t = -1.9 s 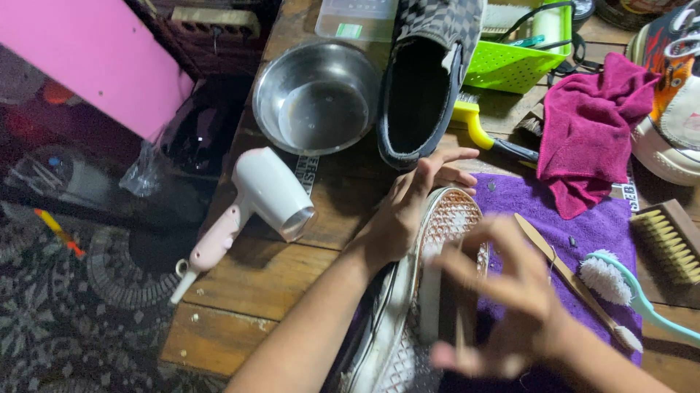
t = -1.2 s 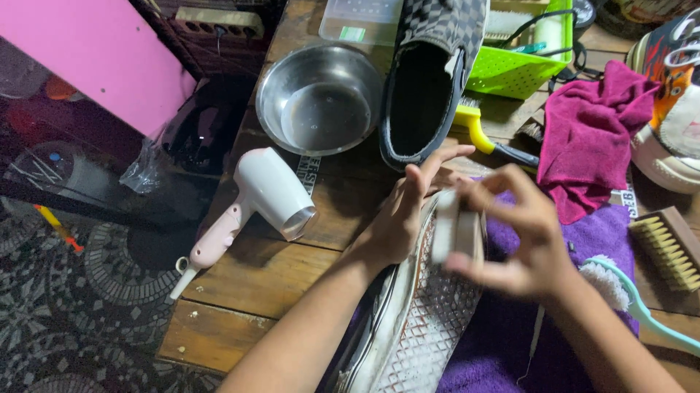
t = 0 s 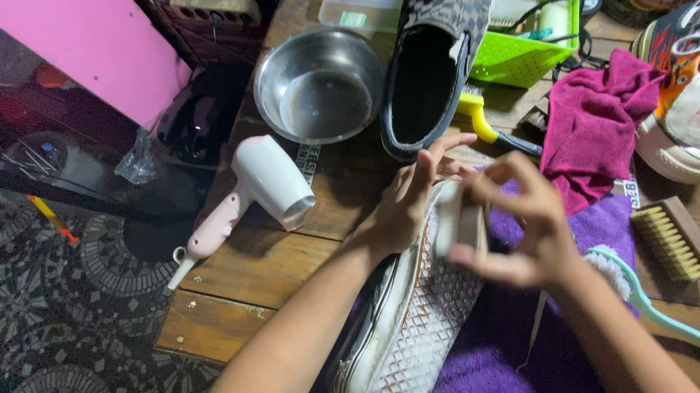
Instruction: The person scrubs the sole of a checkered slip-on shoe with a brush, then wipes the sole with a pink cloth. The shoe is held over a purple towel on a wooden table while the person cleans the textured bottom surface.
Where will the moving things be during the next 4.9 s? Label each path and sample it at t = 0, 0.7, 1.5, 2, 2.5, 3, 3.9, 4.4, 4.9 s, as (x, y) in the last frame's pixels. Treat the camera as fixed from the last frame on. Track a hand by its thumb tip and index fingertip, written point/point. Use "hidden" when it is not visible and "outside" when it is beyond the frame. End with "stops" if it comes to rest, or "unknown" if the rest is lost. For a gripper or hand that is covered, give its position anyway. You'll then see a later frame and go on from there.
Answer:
wooden brush with white bristles: (462, 222) (477, 209) (489, 260) (494, 234) (453, 301) (452, 252) (446, 270) (460, 281) (475, 286)
left hand: (418, 159)/(476, 139) (423, 158)/(477, 138) (427, 160)/(473, 137) (433, 158)/(474, 138) (422, 160)/(475, 142) (419, 159)/(477, 141) (434, 156)/(477, 144) (439, 156)/(478, 147) (443, 155)/(480, 146)
right hand: (448, 255)/(461, 188) (463, 244)/(477, 175) (479, 305)/(467, 226) (480, 277)/(475, 201) (438, 356)/(426, 261) (434, 298)/(449, 216) (417, 330)/(446, 228) (491, 263)/(451, 235) (519, 222)/(501, 224)

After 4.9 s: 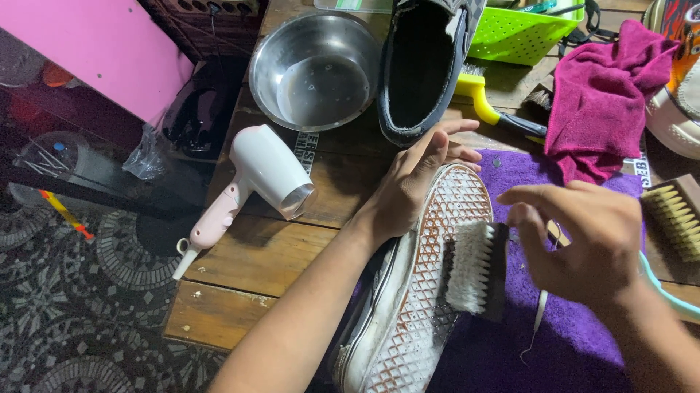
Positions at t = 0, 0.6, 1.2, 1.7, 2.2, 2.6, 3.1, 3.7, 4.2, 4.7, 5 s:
wooden brush with white bristles: (478, 270) (478, 270) (464, 266) (416, 318) (419, 316) (412, 342) (404, 360) (431, 351) (460, 235) (448, 287) (451, 278)
slip-on shoe with soapy waffle sole: (418, 282) (416, 281) (414, 284) (412, 287) (409, 293) (411, 290) (413, 291) (416, 287) (415, 289) (408, 281) (414, 279)
left hand: (436, 136)/(478, 127) (439, 136)/(476, 127) (439, 137)/(476, 131) (437, 140)/(478, 133) (438, 148)/(479, 150) (434, 143)/(483, 145) (438, 140)/(481, 142) (444, 147)/(480, 143) (421, 138)/(480, 130) (416, 137)/(477, 124) (422, 134)/(474, 122)
right hand: (519, 203)/(500, 206) (493, 284)/(498, 268) (472, 327)/(465, 207) (420, 375)/(433, 277) (421, 356)/(437, 283) (406, 387)/(433, 302) outside/(424, 320) (455, 332)/(454, 303) (462, 268)/(457, 193) (445, 339)/(425, 258) (450, 325)/(428, 242)

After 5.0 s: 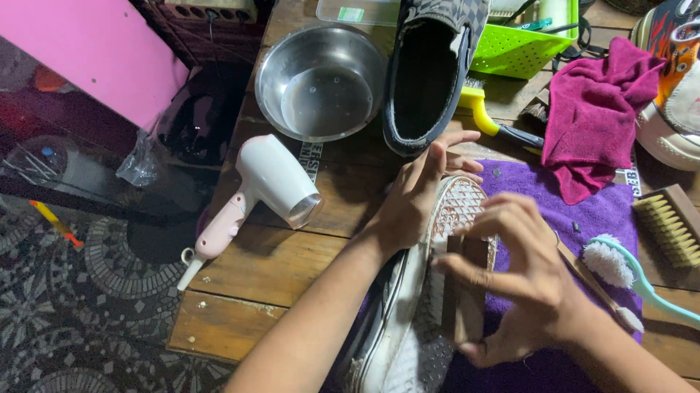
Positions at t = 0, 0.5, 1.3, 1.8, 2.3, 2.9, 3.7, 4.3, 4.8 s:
wooden brush with white bristles: (462, 290) (468, 206) (470, 254) (462, 230) (466, 247) (475, 233) (493, 275) (472, 335) (498, 270)
left hand: (433, 152)/(479, 139) (439, 153)/(483, 144) (436, 151)/(483, 144) (440, 155)/(486, 146) (434, 158)/(478, 137) (435, 163)/(479, 136) (453, 162)/(483, 140) (455, 165)/(486, 144) (460, 164)/(488, 146)
right hand: (459, 336)/(437, 255) (462, 249)/(463, 178) (463, 296)/(465, 229) (455, 273)/(455, 204) (461, 300)/(458, 230) (471, 255)/(472, 207) (494, 324)/(489, 262) (469, 377)/(477, 319) (481, 304)/(504, 252)

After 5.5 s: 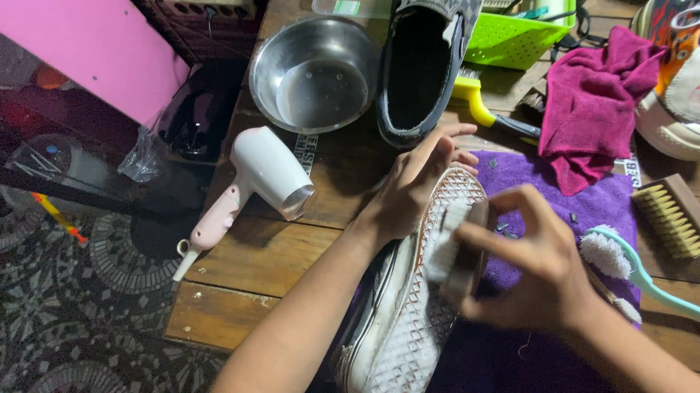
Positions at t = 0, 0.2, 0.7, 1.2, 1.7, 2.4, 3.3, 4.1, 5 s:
wooden brush with white bristles: (458, 249) (443, 296) (453, 246) (453, 253) (453, 231) (472, 296) (486, 269) (421, 384) (425, 352)
left hand: (441, 144)/(476, 130) (440, 144)/(476, 130) (429, 140)/(476, 127) (428, 142)/(472, 122) (426, 145)/(471, 122) (429, 142)/(474, 124) (437, 143)/(478, 131) stops
right hand: (449, 284)/(458, 227) (438, 333)/(436, 277) (444, 276)/(445, 219) (457, 301)/(443, 233) (454, 272)/(451, 205) (463, 339)/(466, 269) (459, 305)/(476, 252) (414, 373)/(453, 347) (432, 344)/(433, 317)

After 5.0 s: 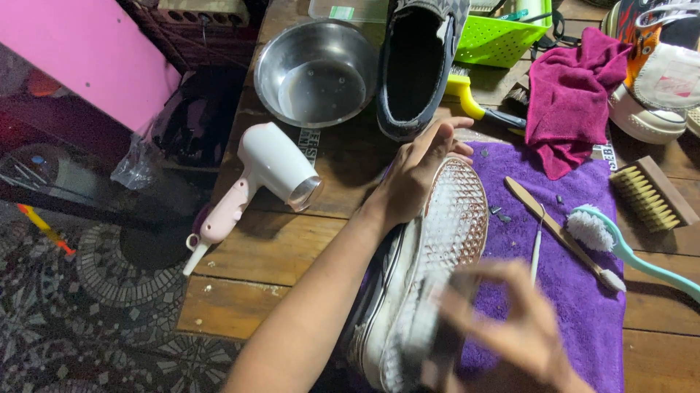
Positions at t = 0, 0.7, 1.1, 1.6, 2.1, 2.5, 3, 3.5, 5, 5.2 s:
wooden brush with white bristles: (434, 325) (488, 185) (461, 195) (462, 175) (461, 175) (467, 205) (481, 191) (494, 193) (528, 240) (528, 240)
slip-on shoe with soapy waffle sole: (421, 273) (431, 252) (427, 250) (432, 246) (432, 249) (427, 250) (428, 253) stops
left hand: (441, 129)/(474, 125) (445, 125)/(475, 117) (432, 126)/(464, 109) (428, 125)/(465, 107) (432, 127)/(468, 108) (429, 127)/(464, 106) (430, 128)/(464, 109) (434, 129)/(466, 112) (453, 130)/(473, 117) (458, 133)/(473, 119)
right hand: (440, 319)/(441, 291) (473, 222)/(469, 160) (451, 238)/(448, 174) (449, 219)/(451, 140) (450, 214)/(450, 142) (460, 256)/(446, 184) (469, 233)/(456, 166) (478, 233)/(466, 168) (557, 252)/(543, 174) (558, 149)/(575, 97)

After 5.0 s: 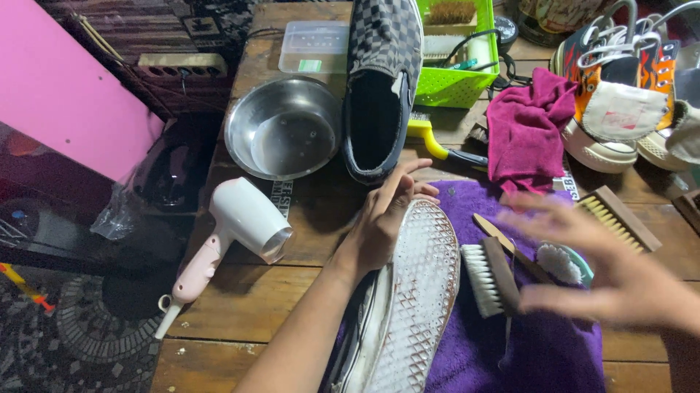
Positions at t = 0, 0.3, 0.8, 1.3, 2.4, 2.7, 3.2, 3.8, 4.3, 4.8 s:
pink cloth: (528, 129) (528, 129) (562, 123) (597, 139) (511, 219) (506, 217) (494, 213) (487, 211) (477, 216) (479, 217)
left hand: (409, 181)/(432, 162) (414, 184)/(433, 163) (410, 180)/(434, 165) (405, 177)/(432, 163) (393, 176)/(427, 158) stops
right hand: (526, 289)/(503, 214) (520, 182)/(529, 134) (592, 137)/(578, 117) outside/(675, 95) (423, 209)/(412, 204) (418, 210)/(407, 211) (421, 228)/(406, 236) (429, 252)/(409, 266) (410, 252)/(391, 255) (408, 265)/(389, 269)

